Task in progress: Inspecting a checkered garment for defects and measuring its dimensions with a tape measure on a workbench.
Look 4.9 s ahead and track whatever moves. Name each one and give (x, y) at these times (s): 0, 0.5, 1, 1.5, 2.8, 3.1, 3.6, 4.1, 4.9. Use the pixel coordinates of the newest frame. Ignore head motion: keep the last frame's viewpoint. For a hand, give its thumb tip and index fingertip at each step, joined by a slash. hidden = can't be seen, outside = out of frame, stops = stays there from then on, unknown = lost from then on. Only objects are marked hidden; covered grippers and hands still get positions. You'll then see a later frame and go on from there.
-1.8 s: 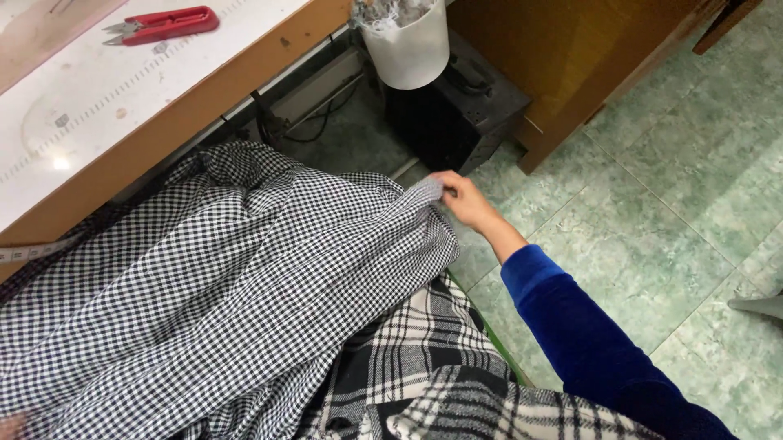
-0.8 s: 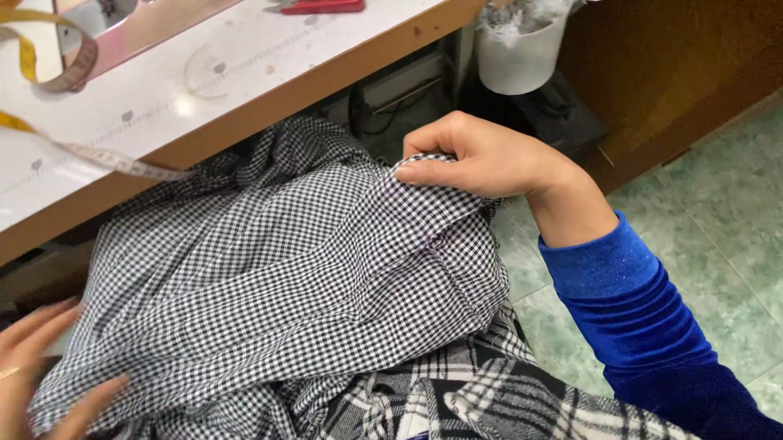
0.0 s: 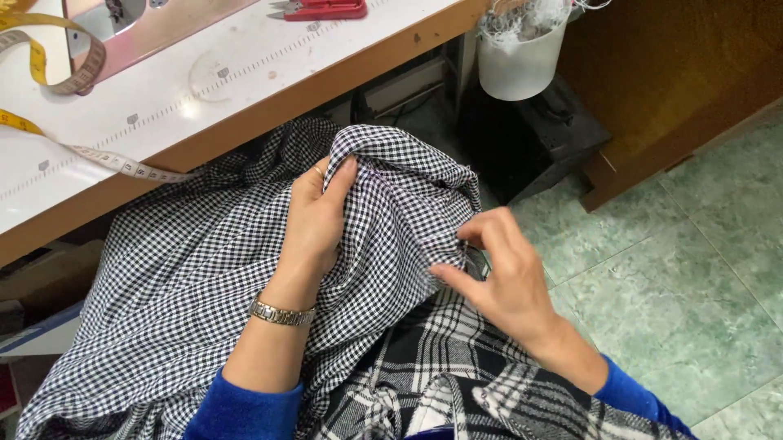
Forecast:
black-and-white checkered garment: (251, 275) (246, 269) (258, 270) (265, 270) stops
left hand: (353, 156)/(363, 162) (358, 160)/(368, 179) (392, 190)/(408, 187) (384, 209)/(401, 194) (390, 223)/(403, 234) (391, 226)/(399, 248) (390, 227)/(398, 244) (378, 209)/(389, 245) (379, 213)/(392, 246)
right hand: (441, 259)/(458, 231) (468, 257)/(456, 238) (461, 249)/(466, 217) (441, 235)/(436, 231) (454, 254)/(437, 261) (456, 247)/(441, 247) (454, 247)/(439, 247) (452, 247)/(430, 230) (457, 238)/(432, 219)

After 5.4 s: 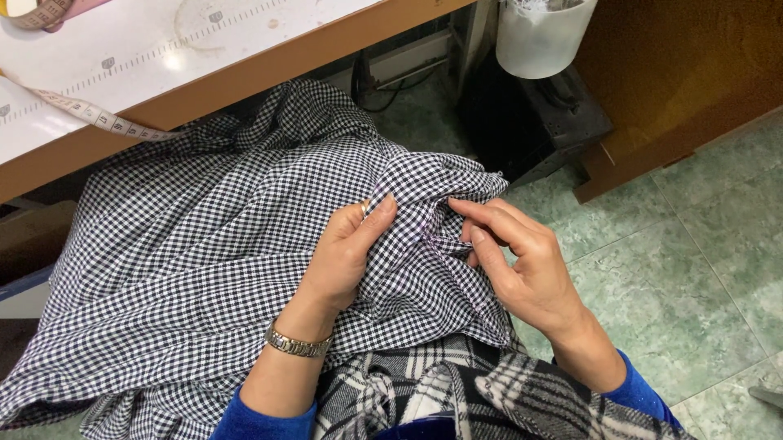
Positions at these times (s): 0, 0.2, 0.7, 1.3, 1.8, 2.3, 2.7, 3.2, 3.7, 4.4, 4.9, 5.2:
black-and-white checkered garment: (263, 247) (263, 247) (264, 246) (263, 245) (264, 245) (264, 245) (260, 247) (247, 257) (244, 258) (240, 258) (242, 248) (245, 245)
left hand: (394, 194)/(406, 229) (394, 193)/(407, 229) (394, 196)/(407, 231) (393, 200)/(402, 232) (393, 198)/(405, 231) (393, 198)/(404, 231) (390, 196)/(401, 225) (387, 203)/(404, 208) (404, 223)/(404, 236) (371, 233)/(370, 264) (366, 262)/(369, 253) (400, 264)/(413, 263)
right hand: (477, 227)/(453, 206) (476, 228)/(452, 207) (475, 228)/(451, 208) (473, 229)/(449, 208) (472, 229)/(449, 208) (472, 229)/(449, 208) (470, 224)/(453, 211) (450, 220)/(447, 191) (444, 219)/(443, 209) (454, 290)/(453, 281) (421, 273)/(411, 237) (418, 286)/(397, 235)

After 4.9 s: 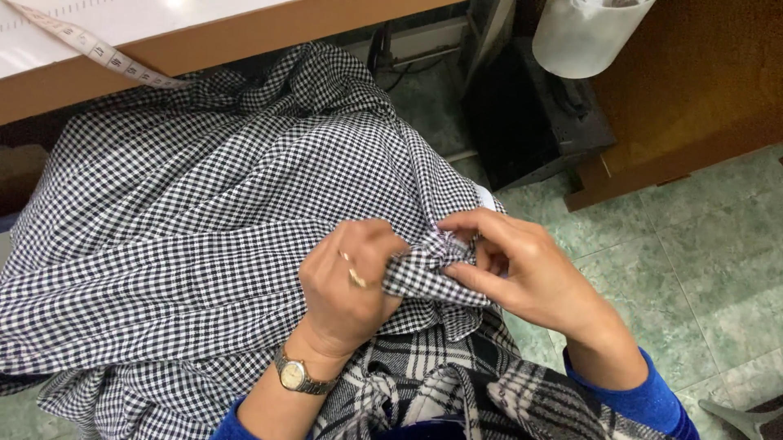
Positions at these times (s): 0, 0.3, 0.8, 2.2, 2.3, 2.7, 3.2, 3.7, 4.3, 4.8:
black-and-white checkered garment: (257, 226) (260, 223) (268, 222) (274, 224) (273, 225) (274, 223) (269, 228) (255, 231) (266, 266) (220, 251)
left hand: (399, 254)/(398, 245) (428, 259)/(446, 260) (397, 251)/(407, 279) (431, 282)/(421, 306) (430, 281)/(423, 304) (435, 281)/(427, 300) (398, 271)/(421, 247) (396, 213)/(401, 234) (502, 387)/(499, 397) (396, 234)/(393, 217)
right hand: (446, 271)/(439, 231) (444, 285)/(427, 228) (462, 269)/(463, 269) (450, 238)/(447, 236) (438, 236)/(431, 221) (446, 216)/(453, 248) (490, 282)/(473, 258) (472, 161)/(480, 172) (587, 312)/(644, 333) (426, 233)/(419, 191)

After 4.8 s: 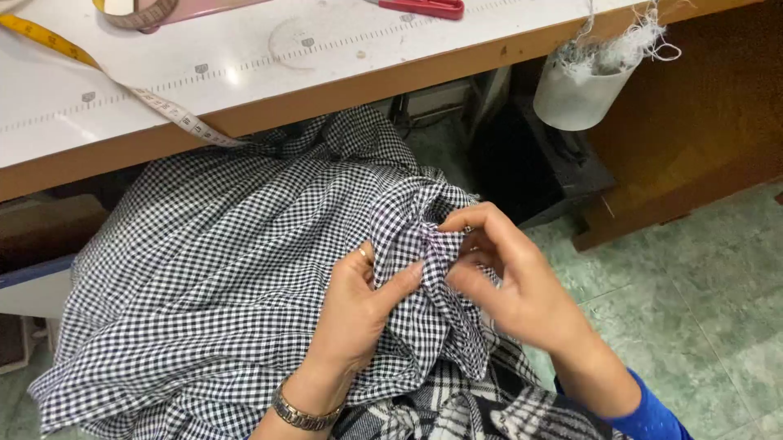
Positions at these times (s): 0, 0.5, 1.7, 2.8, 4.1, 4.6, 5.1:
black-and-white checkered garment: (275, 281) (284, 271) (288, 271) (296, 266) (263, 272) stops
left hand: (424, 267)/(420, 252) (412, 251)/(408, 271) (435, 290)/(436, 266) (436, 305)/(433, 267) (349, 200)/(362, 195) (344, 206)/(363, 186) (345, 211)/(363, 186)
right hand: (450, 265)/(443, 230) (475, 271)/(443, 238) (454, 273)/(460, 273) (458, 273)/(461, 272) (505, 346)/(460, 250) unknown

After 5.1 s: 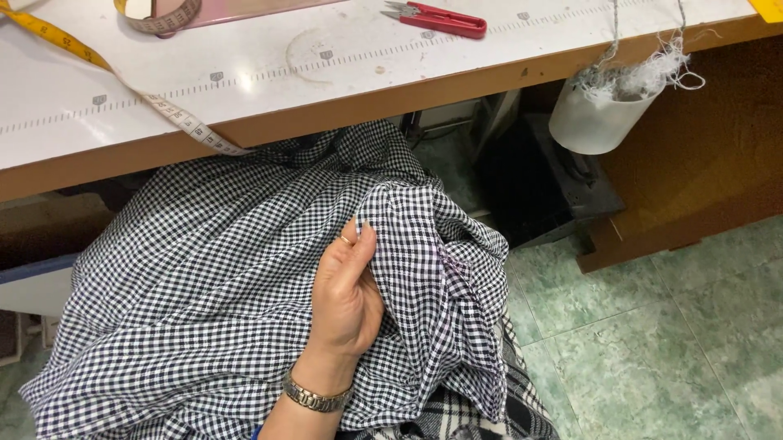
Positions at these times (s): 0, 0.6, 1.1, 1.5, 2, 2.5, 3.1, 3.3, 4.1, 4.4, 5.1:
black-and-white checkered garment: (275, 287) (273, 296) (276, 302) (276, 302) (275, 299) (272, 300) (265, 301) (272, 297) (273, 297) (274, 296) (273, 304)
left hand: (362, 231)/(380, 206) (373, 238)/(363, 258) (379, 233)/(390, 220) (385, 237)/(403, 219) (387, 240)/(401, 204) (399, 251)/(400, 194) (442, 234)/(437, 231) (386, 198)/(394, 200) (371, 217)/(369, 202) (367, 221)/(351, 202) (374, 277)/(381, 259)

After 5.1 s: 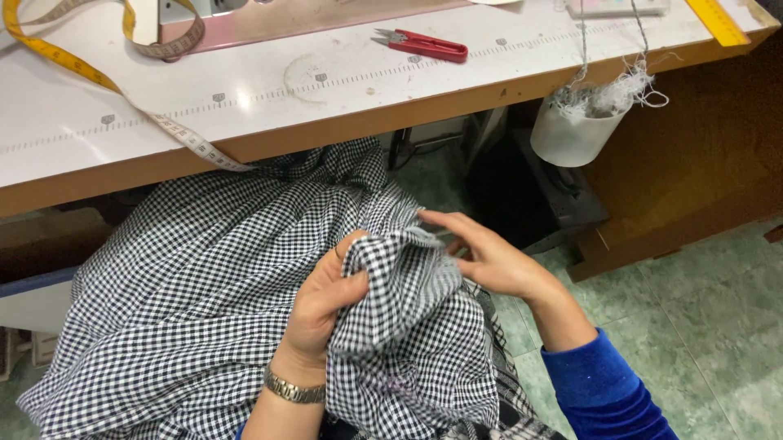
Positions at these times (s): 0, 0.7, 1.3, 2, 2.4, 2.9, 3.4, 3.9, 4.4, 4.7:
black-and-white checkered garment: (275, 299) (239, 303) (214, 310) (234, 347) (298, 320) (260, 314) (269, 302) (285, 290) stops
blue seam ripper: hidden outside outside (452, 113) (569, 263) (472, 334) (473, 306) (467, 302) (459, 302) (452, 303)
left hand: (368, 275)/(374, 259) (234, 254)/(255, 239) (142, 261)/(203, 217) (229, 249)/(219, 204) (279, 221)/(260, 170) (344, 227)/(338, 197) (354, 244)/(310, 199) (413, 311)/(400, 296) (403, 314)/(404, 312) (401, 317)/(405, 314)
right hand: (448, 263)/(420, 218) (349, 147)/(306, 115) outside (354, 308)/(381, 288) (515, 260)/(507, 253) (426, 316)/(426, 283) (435, 295)/(420, 291) (434, 299)/(419, 292) (422, 308)/(418, 300) (421, 310)/(417, 304)

